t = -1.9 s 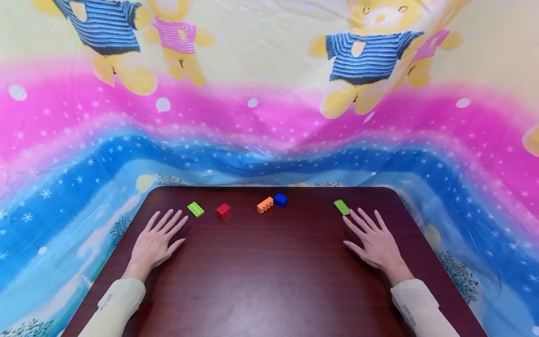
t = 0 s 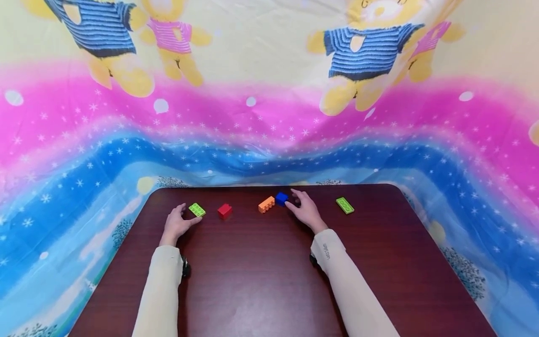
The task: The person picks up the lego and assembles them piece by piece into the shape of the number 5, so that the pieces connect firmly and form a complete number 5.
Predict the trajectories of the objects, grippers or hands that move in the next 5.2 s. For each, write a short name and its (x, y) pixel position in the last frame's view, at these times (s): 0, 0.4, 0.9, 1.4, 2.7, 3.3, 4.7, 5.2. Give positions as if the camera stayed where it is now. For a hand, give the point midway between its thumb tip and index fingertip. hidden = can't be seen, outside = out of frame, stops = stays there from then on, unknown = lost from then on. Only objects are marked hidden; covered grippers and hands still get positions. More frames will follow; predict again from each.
light green flat lego plate: (197, 210) (197, 210) (197, 209) (198, 210) (206, 213) (226, 226) (264, 274) (264, 276)
blue square lego brick: (281, 198) (281, 198) (282, 199) (283, 198) (293, 203) (295, 208) (300, 226) (300, 229)
left hand: (193, 211) (195, 211) (196, 211) (197, 212) (206, 214) (227, 228) (266, 277) (266, 278)
right hand: (291, 197) (289, 198) (287, 198) (288, 198) (299, 203) (302, 207) (307, 227) (306, 228)

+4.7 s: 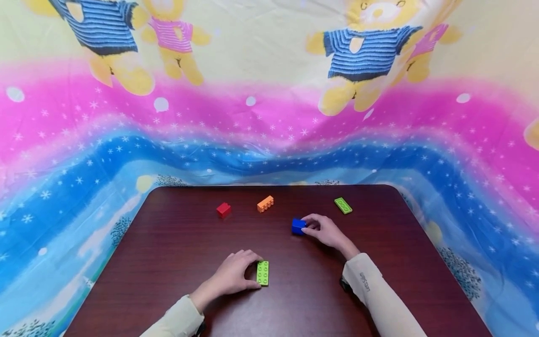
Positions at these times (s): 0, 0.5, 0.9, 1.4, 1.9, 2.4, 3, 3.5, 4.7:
blue square lego brick: (298, 226) (298, 228) (298, 227) (298, 227) (298, 228) (298, 228) (298, 228) (298, 228) (285, 249)
right hand: (305, 226) (305, 227) (305, 228) (305, 228) (304, 228) (305, 229) (305, 229) (304, 229) (290, 251)

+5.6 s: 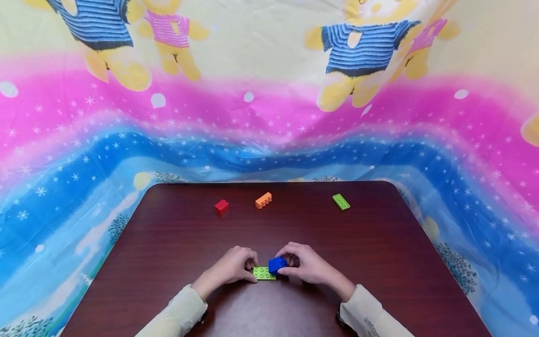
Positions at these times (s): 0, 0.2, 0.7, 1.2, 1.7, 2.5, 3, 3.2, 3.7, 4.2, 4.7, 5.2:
right hand: (279, 267) (278, 269) (277, 270) (275, 271) (271, 270) stops

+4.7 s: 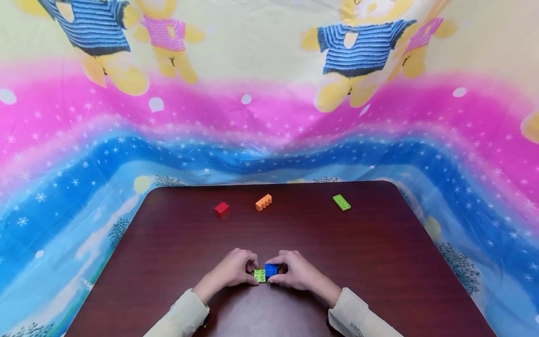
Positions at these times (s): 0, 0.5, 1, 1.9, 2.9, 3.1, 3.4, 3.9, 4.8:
right hand: (269, 275) (269, 275) (269, 275) (272, 275) (272, 274) (272, 275) (272, 275) (273, 269) (269, 202)

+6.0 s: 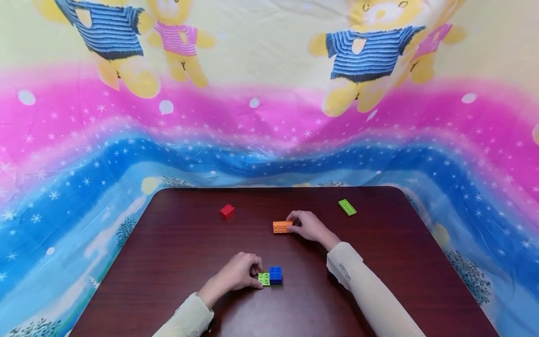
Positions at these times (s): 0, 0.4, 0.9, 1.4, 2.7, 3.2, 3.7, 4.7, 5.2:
orange long lego brick: (282, 227) (285, 232) (284, 232) (284, 234) (286, 251) (277, 262) (271, 268) stops
right hand: (290, 227) (293, 230) (292, 234) (292, 236) (293, 255) (285, 265) (278, 271) stops

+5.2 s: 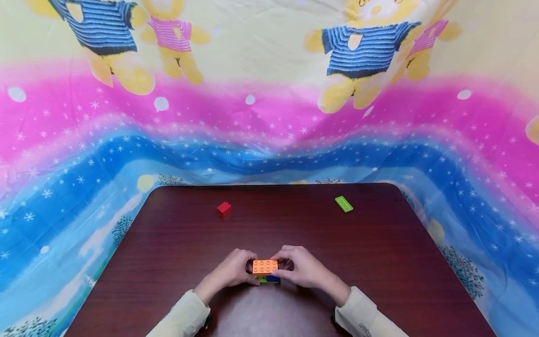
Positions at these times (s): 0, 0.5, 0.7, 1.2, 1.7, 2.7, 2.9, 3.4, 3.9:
left hand: (260, 279) (260, 279) (260, 279) (259, 279) (259, 279) (260, 279) (260, 279) (248, 238) (229, 204)

